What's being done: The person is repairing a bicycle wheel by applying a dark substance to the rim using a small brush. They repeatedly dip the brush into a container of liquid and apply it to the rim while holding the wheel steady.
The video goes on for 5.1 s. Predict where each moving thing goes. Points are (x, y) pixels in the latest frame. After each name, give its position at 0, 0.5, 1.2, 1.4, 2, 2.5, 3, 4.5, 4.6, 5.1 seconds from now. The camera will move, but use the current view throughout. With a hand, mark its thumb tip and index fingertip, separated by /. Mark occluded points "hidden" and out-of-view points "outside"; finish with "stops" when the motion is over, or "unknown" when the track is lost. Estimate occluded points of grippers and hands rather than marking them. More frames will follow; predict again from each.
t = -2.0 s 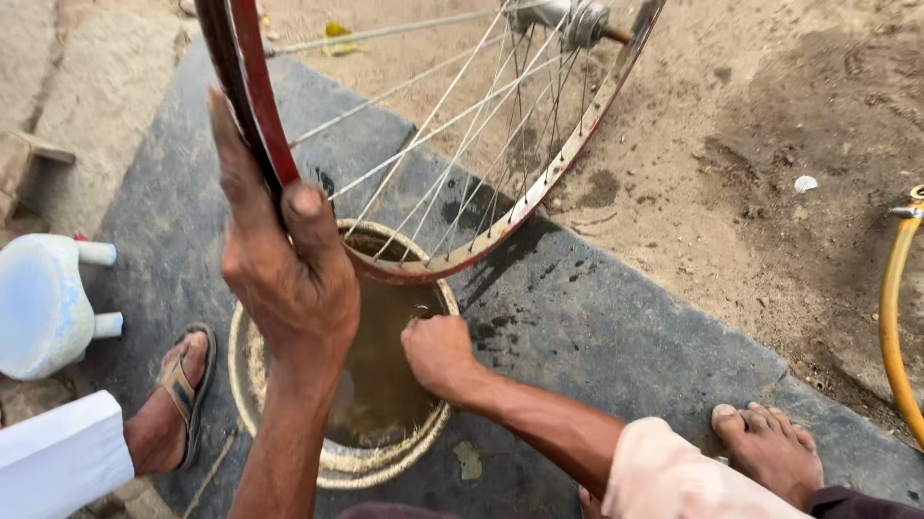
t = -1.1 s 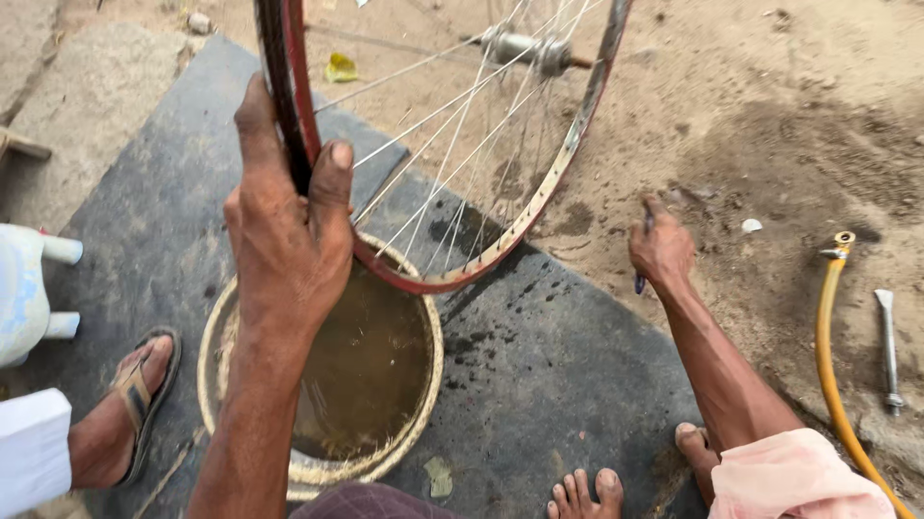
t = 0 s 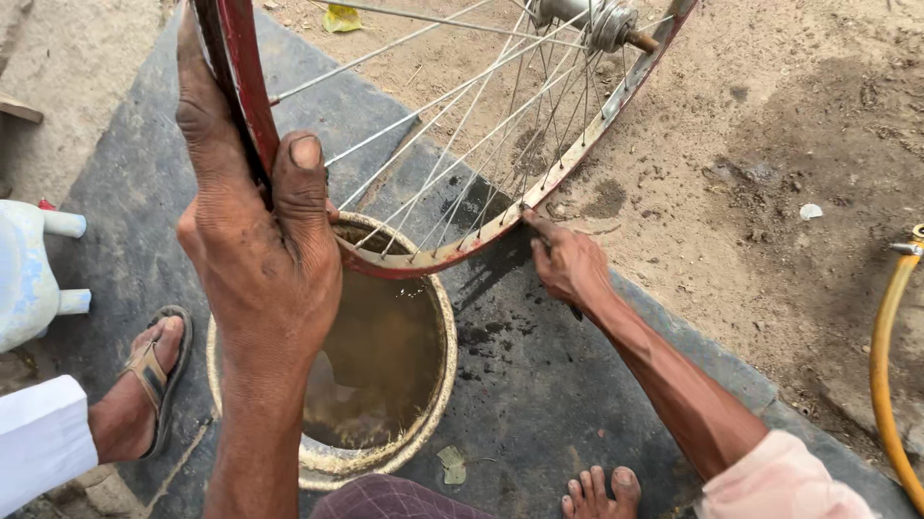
red-rimmed spoked bicycle wheel: (448, 89) (442, 101) (464, 107) (466, 109) (459, 92) (450, 92) (445, 102) (447, 124) (448, 123) (455, 114)
small blue-handled brush: (559, 280) (561, 254) (659, 274) (630, 276) (570, 281) (567, 264) (566, 284) (571, 261) (583, 273) (568, 283)
left hand: (307, 179)/(205, 95) (306, 179)/(216, 92) (323, 181)/(239, 94) (328, 181)/(239, 91) (313, 173)/(217, 84) (312, 170)/(222, 82) (298, 166)/(209, 80) (302, 198)/(231, 115) (303, 193)/(228, 111) (319, 171)/(241, 84)
right hand: (544, 226)/(529, 206) (551, 212)/(535, 193) (667, 225)/(669, 194) (616, 235)/(609, 211) (551, 208)/(541, 197) (552, 211)/(540, 194) (554, 232)/(545, 213) (540, 227)/(524, 215) (538, 222)/(523, 211) (532, 221)/(520, 213)

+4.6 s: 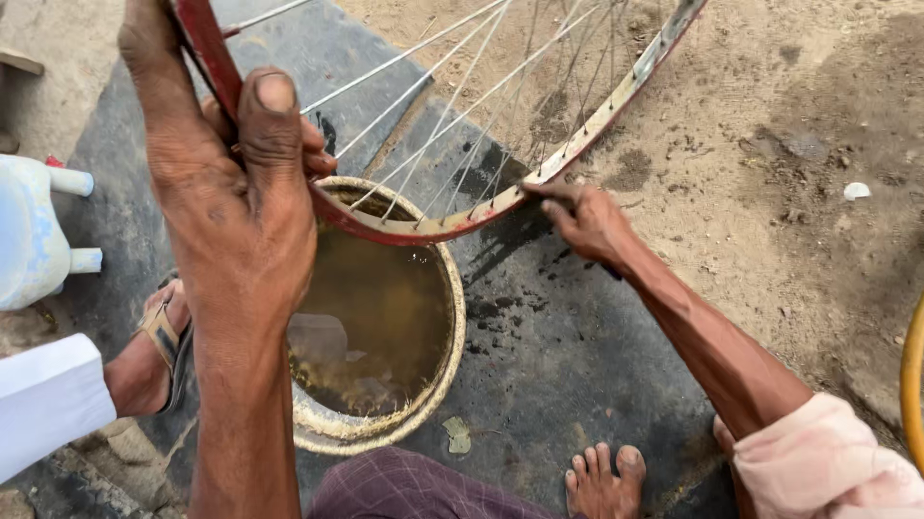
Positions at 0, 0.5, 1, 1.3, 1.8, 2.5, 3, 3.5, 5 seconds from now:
red-rimmed spoked bicycle wheel: (433, 72) (437, 60) (437, 59) (448, 38) (437, 6) (436, 0) outside (438, 17) (447, 22)
small blue-handled brush: (591, 244) (575, 254) (594, 239) (538, 281) hidden hidden hidden (570, 255) (531, 268)
left hand: (270, 153)/(178, 56) (281, 126)/(184, 21) (300, 99)/(196, 3) (305, 99)/(217, 10) (300, 84)/outside (318, 97)/(228, 8) (308, 94)/(222, 10) (305, 103)/(221, 21) (315, 96)/outside
right hand: (545, 189)/(529, 178) (539, 188)/(526, 179) (545, 188)/(526, 177) (534, 190)/(526, 167) (538, 197)/(538, 155) (538, 176)/(540, 138) (542, 179)/(544, 139) (556, 188)/(547, 174) (520, 196)/(508, 178)

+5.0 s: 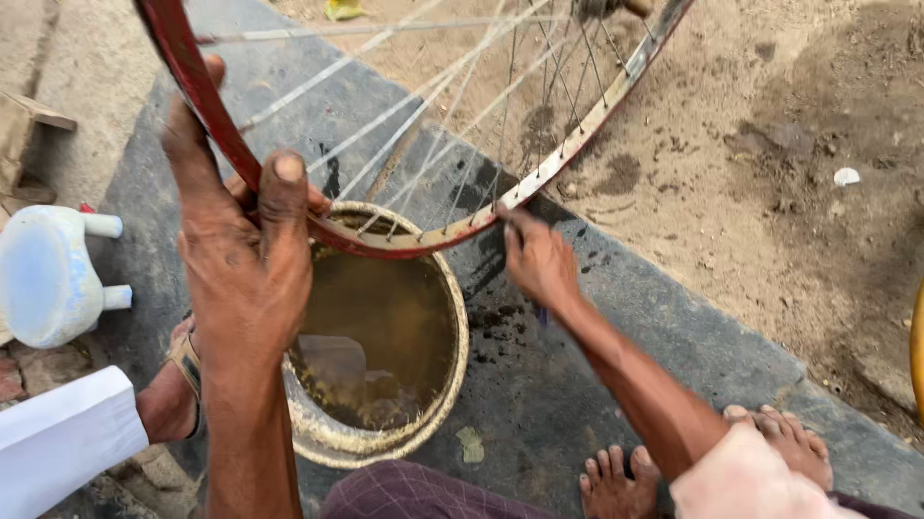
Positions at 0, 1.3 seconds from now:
red-rimmed spoked bicycle wheel: (411, 84) (423, 110)
small blue-handled brush: (531, 284) (567, 273)
right hand: (515, 216)/(503, 200) (526, 233)/(518, 212)

